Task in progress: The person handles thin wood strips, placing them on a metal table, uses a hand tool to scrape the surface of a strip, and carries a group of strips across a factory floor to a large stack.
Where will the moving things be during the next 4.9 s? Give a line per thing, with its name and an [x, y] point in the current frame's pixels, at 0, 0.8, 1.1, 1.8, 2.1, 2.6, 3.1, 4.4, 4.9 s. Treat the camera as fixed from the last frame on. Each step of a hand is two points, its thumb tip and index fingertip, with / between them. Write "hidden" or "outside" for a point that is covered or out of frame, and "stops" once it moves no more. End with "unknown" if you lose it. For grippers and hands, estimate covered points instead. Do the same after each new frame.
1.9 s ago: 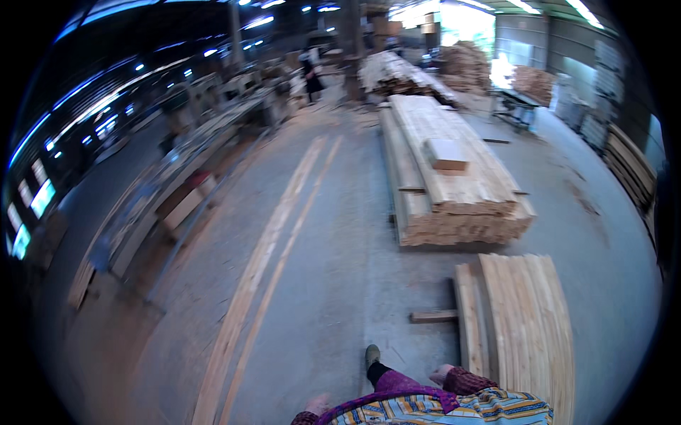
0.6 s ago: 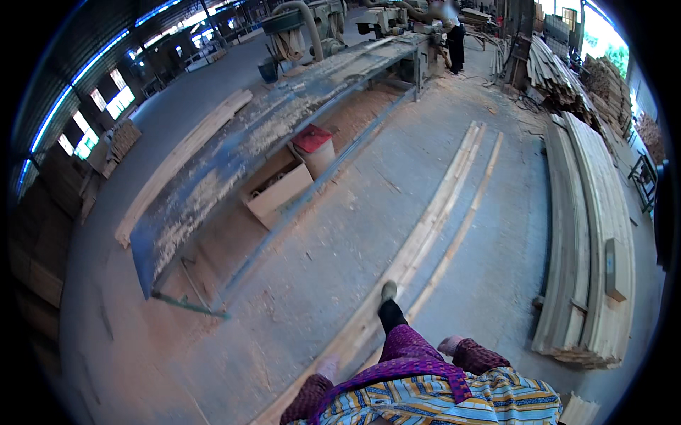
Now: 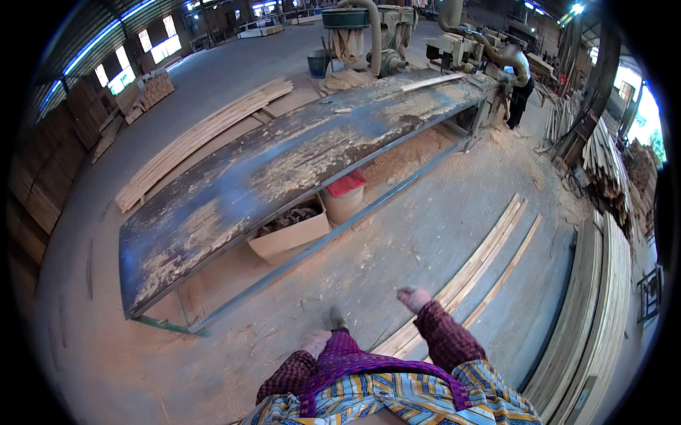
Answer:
thin wood strip: [431, 82] [431, 82] [368, 67] [371, 98] [371, 98] [371, 98] [371, 98] [359, 109] [352, 134]
left hand: [328, 339]/[325, 340] [344, 183]/[343, 184] [332, 179]/[335, 184] [321, 185]/[327, 188] [325, 150]/[330, 155] [328, 82]/[337, 87] [325, 90]/[328, 95] [301, 165]/[295, 161] [325, 166]/[317, 168]
right hand: [396, 299]/[398, 295] [420, 178]/[422, 183] [362, 103]/[361, 103] [349, 109]/[347, 108] [385, 124]/[387, 124] [384, 137]/[387, 139] [383, 136]/[384, 139] [351, 137]/[349, 136] [370, 140]/[369, 139]

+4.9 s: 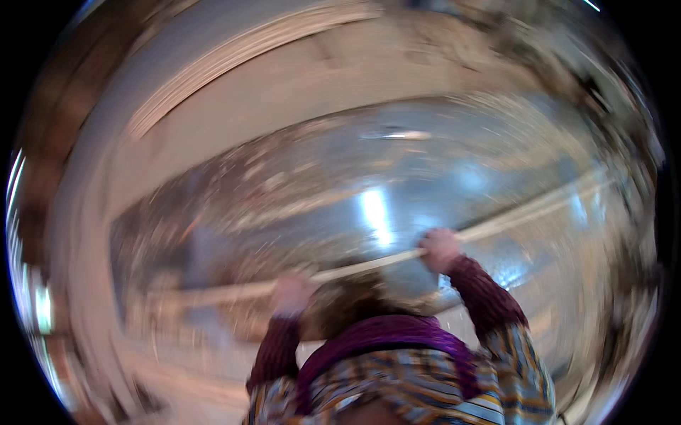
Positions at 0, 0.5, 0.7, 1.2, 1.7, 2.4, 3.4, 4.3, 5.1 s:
thin wood strip: [388, 259] [376, 282] [375, 280] [467, 278] [441, 279] [428, 279] [410, 282] [459, 274] [458, 273]
left hand: [320, 283]/[311, 269] [354, 294]/[345, 274] [349, 290]/[342, 272] [311, 297]/[306, 284] [317, 293]/[309, 282] [336, 288]/[330, 276] [353, 293]/[336, 281] [367, 289]/[350, 280] [372, 288]/[357, 280]
right hand: [424, 254]/[424, 248] [457, 278]/[456, 261] [454, 280]/[454, 264] [422, 284]/[426, 275] [428, 278]/[432, 269] [440, 279]/[445, 265] [442, 282]/[451, 264] [479, 272]/[484, 261] [481, 270]/[484, 258]

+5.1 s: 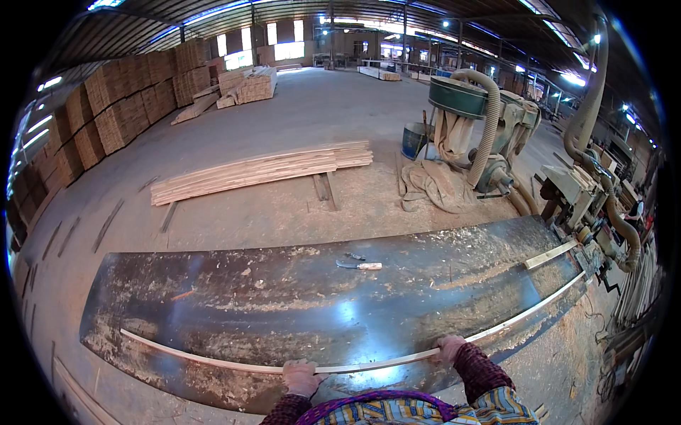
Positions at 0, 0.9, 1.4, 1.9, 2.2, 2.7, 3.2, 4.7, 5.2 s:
thin wood strip: [404, 360] [411, 358] [410, 358] [409, 358] [410, 358] [409, 360] [374, 371] [389, 368] [395, 370]
thin wood strip: [551, 254] [551, 254] [551, 254] [551, 254] [551, 254] [551, 254] [388, 251] [457, 357] [467, 360]
left hand: [327, 377]/[314, 370] [320, 376]/[306, 369] [319, 376]/[307, 367] [318, 377]/[306, 369] [319, 376]/[308, 367] [318, 378]/[310, 369] [323, 380]/[314, 372] [306, 381]/[296, 363] [315, 387]/[300, 372]
right hand: [430, 358]/[434, 350] [422, 339]/[428, 342] [421, 337]/[428, 341] [421, 338]/[428, 342] [421, 337]/[428, 342] [427, 333]/[431, 332] [385, 317]/[386, 305] [399, 373]/[404, 360] [407, 375]/[413, 361]

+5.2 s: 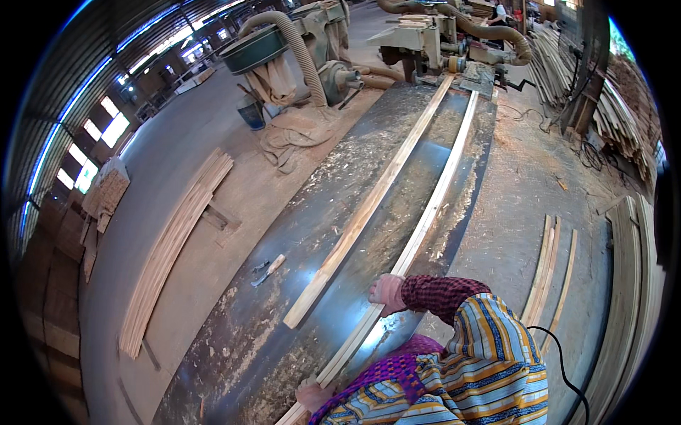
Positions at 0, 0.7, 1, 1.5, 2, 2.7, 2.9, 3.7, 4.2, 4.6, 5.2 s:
thin wood strip: [375, 318] [373, 320] [382, 311] [384, 316] [354, 353] [347, 355] [353, 349] [371, 320] [375, 317] [377, 315] [383, 319]
thin wood strip: [369, 314] [367, 319] [372, 308] [370, 307] [292, 382] outside outside [372, 309] [366, 305] stops
thin wood strip: [372, 201] [372, 201] [372, 201] [329, 272] [299, 344] [334, 351] [340, 345] [362, 312] [365, 309] stops
thin wood strip: hidden hidden hidden hidden hidden [388, 192] [388, 192] [388, 192] [388, 192] [388, 192] [292, 251]
left hand: [337, 382]/[316, 383] [336, 383]/[317, 380] [341, 381]/[322, 382] [341, 381]/[323, 384] [344, 377]/[328, 373] [343, 372]/[310, 359] [346, 372]/[319, 362] [335, 380]/[314, 375] [341, 375]/[317, 366] [344, 374]/[318, 364] [346, 375]/[322, 368]
right hand: [384, 316]/[378, 300] [384, 316]/[377, 301] [374, 296]/[373, 282] [346, 268]/[332, 258] [329, 324]/[324, 311] [376, 293]/[373, 289] [376, 290]/[380, 288] [355, 299]/[364, 298] [361, 294]/[368, 291] [362, 285]/[367, 282] [332, 288]/[318, 277]

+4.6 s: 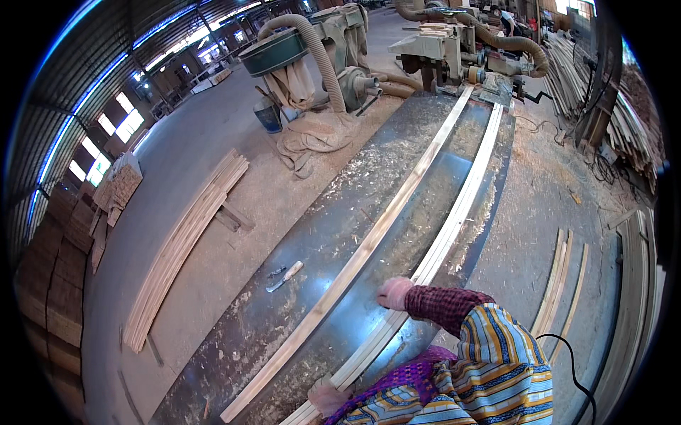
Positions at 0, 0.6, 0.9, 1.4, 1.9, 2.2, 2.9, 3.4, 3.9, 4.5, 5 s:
thin wood strip: [392, 328] [397, 332] [372, 364] [362, 362] [366, 358] [384, 342] [384, 337] [386, 335] [388, 335] [406, 314] [388, 344]
thin wood strip: [387, 324] [393, 329] [367, 361] [356, 360] [362, 354] [380, 338] [379, 333] [382, 331] [383, 331] [402, 311] [383, 341]
thin wood strip: [382, 320] [372, 315] [303, 364] [301, 412] [308, 396] [343, 337] [368, 325] [370, 324] [368, 323] [370, 292] [350, 317]
thin wood strip: [353, 266] [302, 260] [205, 342] [283, 413] outside [303, 336] [357, 318] [358, 317] [354, 315] [358, 284] [339, 308]
thin wood strip: hidden hidden hidden [416, 173] [416, 173] [416, 173] [416, 173] [416, 173] [416, 173] [351, 255] [336, 282]
left hand: [354, 386]/[329, 375] [357, 387]/[333, 380] [358, 384]/[336, 376] [358, 381]/[335, 373] [357, 378]/[329, 363] [357, 382]/[326, 364] [353, 382]/[324, 367] [354, 381]/[326, 367] [353, 381]/[326, 367] [355, 380]/[331, 372] [344, 376]/[329, 372]
right hand: [378, 299]/[383, 296] [348, 300]/[334, 288] [335, 336]/[329, 325] [377, 312]/[380, 304] [371, 307]/[383, 303] [368, 318]/[378, 314] [363, 317]/[375, 313] [364, 315]/[376, 310] [366, 314]/[372, 310] [378, 231]/[374, 229] [334, 336]/[334, 334]

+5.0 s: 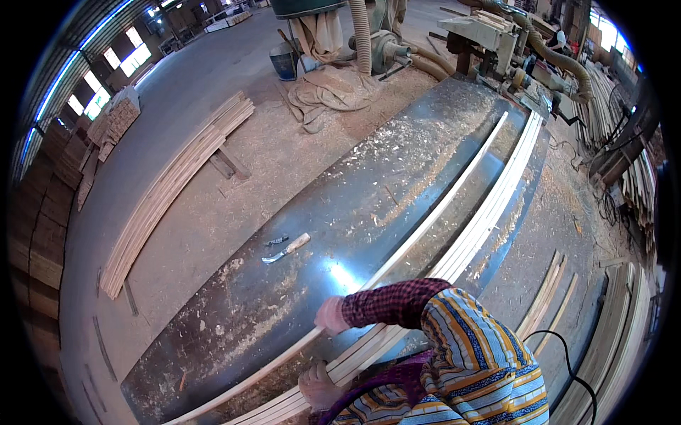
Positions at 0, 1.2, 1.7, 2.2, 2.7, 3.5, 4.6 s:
thin wood strip: [388, 342] [380, 354] [375, 350] [388, 339] [406, 324] [416, 325] [417, 330]
thin wood strip: [384, 338] [376, 350] [371, 346] [384, 335] [402, 320] [412, 320] [413, 326]
thin wood strip: [380, 334] [371, 345] [367, 342] [381, 331] [399, 315] [408, 316] [409, 322]
thin wood strip: [376, 329] [367, 341] [363, 338] [377, 326] [395, 311] [404, 312] [405, 318]
thin wood strip: [367, 288] [347, 380] [348, 383] [386, 366] [440, 339] [423, 340] [400, 338]
thin wood strip: hidden hidden hidden [542, 172] [542, 172] [454, 232] [388, 264]
left hand: [338, 370]/[322, 364] [361, 378]/[332, 349] [361, 380]/[333, 350] [353, 377]/[326, 351] [353, 380]/[320, 358] [356, 381]/[329, 360] [359, 384]/[331, 362]
right hand: [333, 326]/[331, 323] [416, 274]/[422, 270] [412, 269]/[420, 266] [398, 279]/[409, 279] [393, 284]/[400, 282] [387, 265]/[384, 254] [406, 247]/[393, 234]

